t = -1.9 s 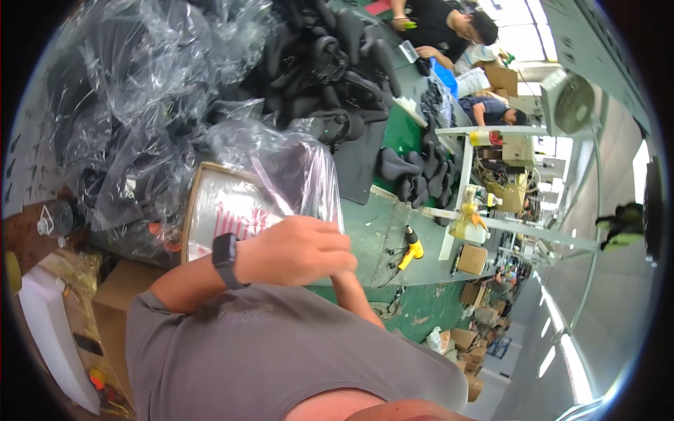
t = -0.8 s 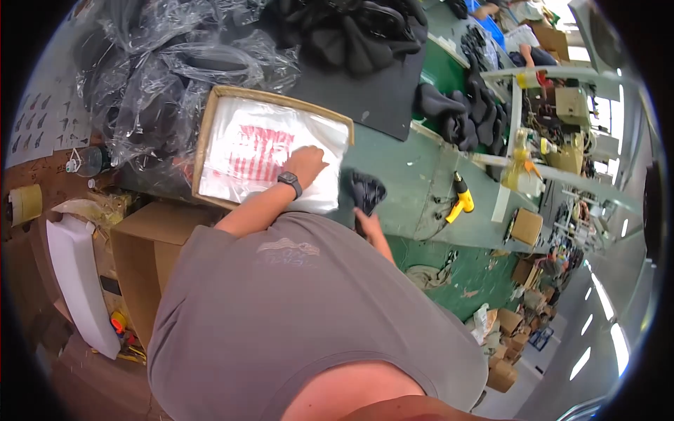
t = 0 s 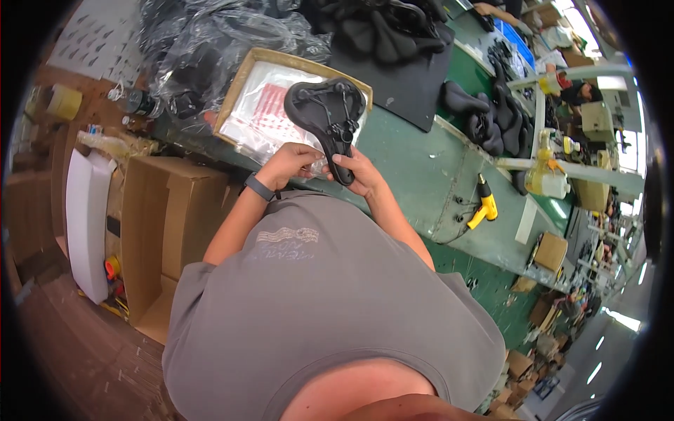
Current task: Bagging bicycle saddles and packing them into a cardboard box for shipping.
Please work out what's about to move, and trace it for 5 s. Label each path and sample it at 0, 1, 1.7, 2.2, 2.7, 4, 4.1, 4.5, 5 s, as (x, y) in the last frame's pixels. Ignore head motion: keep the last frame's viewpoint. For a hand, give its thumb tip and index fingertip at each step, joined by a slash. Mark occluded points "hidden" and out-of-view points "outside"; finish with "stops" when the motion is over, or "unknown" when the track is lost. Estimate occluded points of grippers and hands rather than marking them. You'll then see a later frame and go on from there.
black bicycle saddle: (327, 118) (323, 63) (250, 20) (250, 20) (250, 20) hidden hidden hidden hidden
clear plastic bag: (284, 121) (306, 57) (249, 28) (249, 28) (249, 28) hidden hidden hidden hidden
black bicycle saddle: hidden hidden (385, 9) (403, 99) (379, 204) (238, 1) (235, 4) (239, 10) (239, 10)
clear plastic bag: hidden hidden (281, 88) (289, 118) (292, 120) (245, 8) (242, 11) (243, 19) (243, 19)
black bicycle saddle: hidden hidden hidden hidden hidden hidden hidden (359, 34) (374, 72)
left hand: (316, 156)/(320, 154) (305, 89)/(312, 82) (210, 68)/(201, 65) (345, 136)/(340, 129) (337, 123)/(336, 124) (238, 22)/(227, 21) (218, 26)/(202, 19) (244, 56)/(235, 38) (281, 99)/(286, 91)
right hand: (335, 158)/(330, 145) (344, 130)/(372, 96) (373, 28)/(391, 20) (397, 105)/(408, 103) (368, 214)/(369, 218) (279, 90)/(274, 78) (296, 84)/(293, 74) (350, 48)/(377, 30) (394, 93)/(392, 69)

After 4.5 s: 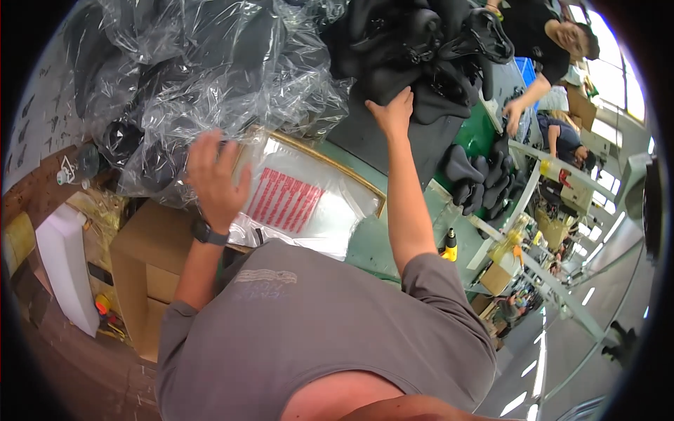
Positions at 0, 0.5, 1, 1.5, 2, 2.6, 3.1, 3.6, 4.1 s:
black bicycle saddle: (388, 84) (388, 131) (375, 233) (373, 234) (391, 246) (349, 224) (191, 36) (187, 50) (187, 50)
clear plastic bag: (295, 202) (295, 202) (290, 189) (296, 191) (292, 193) (343, 280) (205, 49) (200, 58) (200, 58)
black bicycle saddle: hidden hidden hidden hidden (400, 81) (400, 81) (400, 81) (403, 79) (331, 195)
left hand: (247, 162)/(233, 140) (291, 211)/(299, 203) (347, 219)/(341, 210) (318, 208)/(321, 207) (315, 201)/(315, 200) (296, 317)/(299, 315) (191, 103)/(150, 80) (162, 121)/(127, 106) (326, 223)/(325, 197)
right hand: (373, 104)/(412, 89) (402, 161)/(410, 137) (355, 249)/(381, 241) (390, 237)/(397, 229) (369, 267)/(374, 255) (351, 257)/(346, 241) (333, 186)/(350, 156) (410, 72)/(410, 79) (374, 265)/(374, 237)

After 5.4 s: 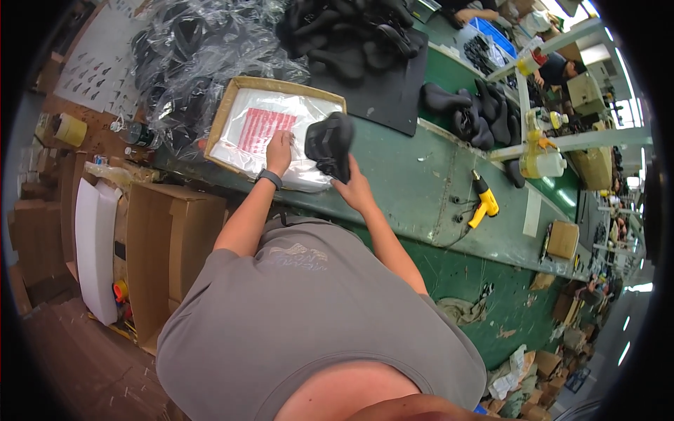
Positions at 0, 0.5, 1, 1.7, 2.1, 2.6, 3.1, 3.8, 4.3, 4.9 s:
black bicycle saddle: (331, 145) (315, 109) (187, 4) hidden hidden hidden hidden hidden hidden hidden
clear plastic bag: (274, 135) (297, 117) (193, 2) hidden hidden hidden hidden hidden hidden hidden
black bicycle saddle: hidden hidden hidden (346, 48) (335, 60) (379, 202) (376, 181) (269, 143) (113, 243) (134, 292)
clear plastic bag: hidden hidden (274, 130) (274, 130) (274, 130) (283, 141) (280, 136) (257, 154) (136, 239) (143, 295)
left hand: (288, 131)/(292, 135) (242, 151)/(251, 155) (163, 4)/(168, 1) (244, 116)/(247, 105) (290, 117)/(292, 114) (330, 147)/(324, 146) (311, 138)/(312, 142) (215, 184)/(227, 182) (152, 242)/(152, 235) (152, 290)/(155, 283)
right hand: (337, 183)/(351, 154) (318, 137)/(318, 131) (270, 109)/(267, 90) (343, 86)/(345, 59) (342, 93)/(348, 78) (376, 227)/(393, 224) (364, 204)/(367, 201) (302, 155)/(303, 147) (176, 237)/(167, 229) (194, 40)/(213, 39)

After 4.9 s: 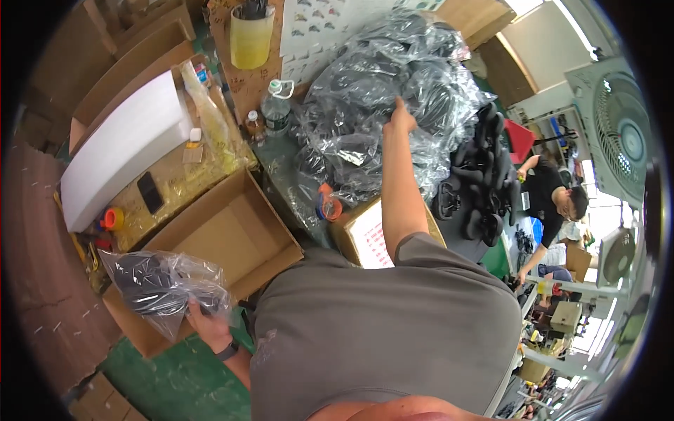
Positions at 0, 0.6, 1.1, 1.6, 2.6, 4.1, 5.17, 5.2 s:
black bicycle saddle: (158, 282) (142, 334) (157, 291) (161, 278) (158, 294) stops
clear plastic bag: (165, 289) (156, 339) (167, 298) (167, 287) (158, 298) stops
bagged bicycle saddle: (430, 97) (384, 139) (185, 278) (177, 288) stops
bagged bicycle saddle: hidden hidden hidden hidden (394, 66) (217, 242) (187, 275) (187, 270)
bagged bicycle saddle: hidden hidden hidden hidden hidden (374, 68) (212, 270) (207, 268)
left hand: (187, 300)/(188, 288) (177, 337)/(162, 329) (175, 307)/(172, 305) (183, 299)/(178, 293) (235, 221)/(222, 202) (223, 276)/(215, 265) (193, 285)/(184, 277) (194, 290)/(184, 282)
right hand: (399, 99)/(406, 112) (396, 163)/(385, 138) (207, 265)/(201, 259) (180, 274)/(173, 264) (402, 70)/(430, 78) (402, 49)/(398, 44) (204, 259)/(201, 253) (202, 260)/(198, 254)

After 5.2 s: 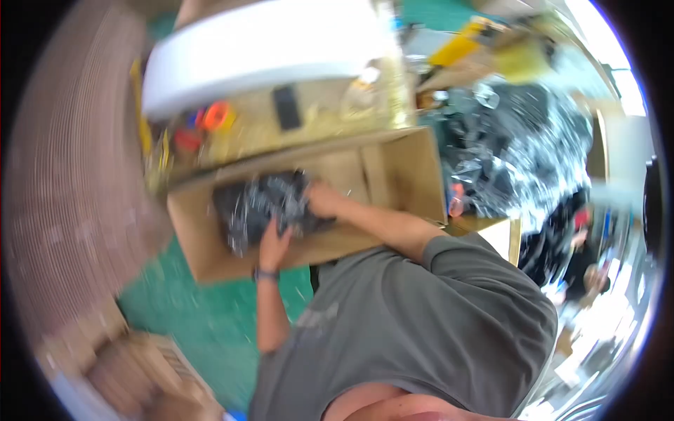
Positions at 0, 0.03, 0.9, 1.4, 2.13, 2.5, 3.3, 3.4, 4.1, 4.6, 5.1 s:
bagged bicycle saddle: hidden hidden (521, 101) (444, 166) (357, 198) (329, 179) stops
bagged bicycle saddle: hidden hidden hidden hidden (551, 150) (399, 196) (361, 192) stops
bagged bicycle saddle: hidden hidden hidden hidden hidden hidden hidden hidden (552, 157) (422, 181) (383, 167)
left hand: (295, 221)/(282, 207) (294, 227)/(282, 213) (479, 197)/(482, 172) (453, 211)/(449, 175) (360, 230)/(352, 213) (340, 200)/(325, 198) (326, 219)/(315, 204) (365, 201)/(356, 182) (404, 223)/(398, 201) (353, 235)/(350, 217) (305, 270)/(293, 257)
right hand: (318, 198)/(315, 190) (322, 200)/(317, 192) (529, 124)/(532, 119) (565, 129)/(558, 117) (542, 166)/(536, 149) (440, 204)/(431, 186) (496, 136)/(498, 129) (542, 149)/(542, 144) (560, 163)/(557, 159) (439, 221)/(448, 181) (375, 190)/(398, 170)

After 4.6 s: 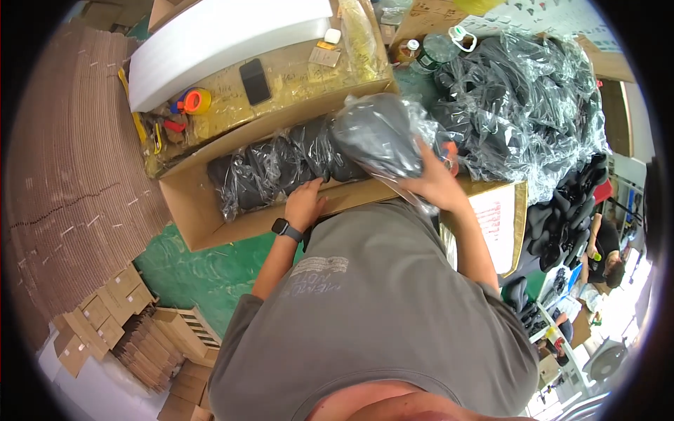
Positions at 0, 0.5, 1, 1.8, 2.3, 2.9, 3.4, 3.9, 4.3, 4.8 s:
bagged bicycle saddle: (388, 139) (372, 129) (365, 138) (365, 138) hidden hidden hidden hidden hidden hidden
white foam sheet: (221, 40) (221, 40) (218, 37) (241, 126) (556, 265) stops
bagged bicycle saddle: hidden hidden hidden (492, 141) (519, 183) (392, 157) (229, 181) (216, 207) (231, 201) (220, 198)
bagged bicycle saddle: hidden hidden hidden hidden hidden (544, 142) (555, 156) (333, 168) (251, 174) (238, 177)
left hand: (325, 199)/(321, 181) (275, 235)/(262, 223) (240, 49)/(235, 38) (279, 164)/(279, 151) (430, 194)/(437, 138) (396, 215)/(399, 195) (263, 213)/(265, 197) (202, 197)/(204, 196) (227, 190)/(231, 183) (242, 209)/(228, 189)
right hand: (405, 183)/(420, 137) (365, 153)/(387, 130) (371, 157)/(386, 130) (492, 165)/(516, 155) (528, 202)/(533, 174) (524, 135)/(547, 164) (562, 185)/(559, 175) (346, 203)/(342, 179) (262, 186)/(262, 187) (268, 201)/(269, 193)

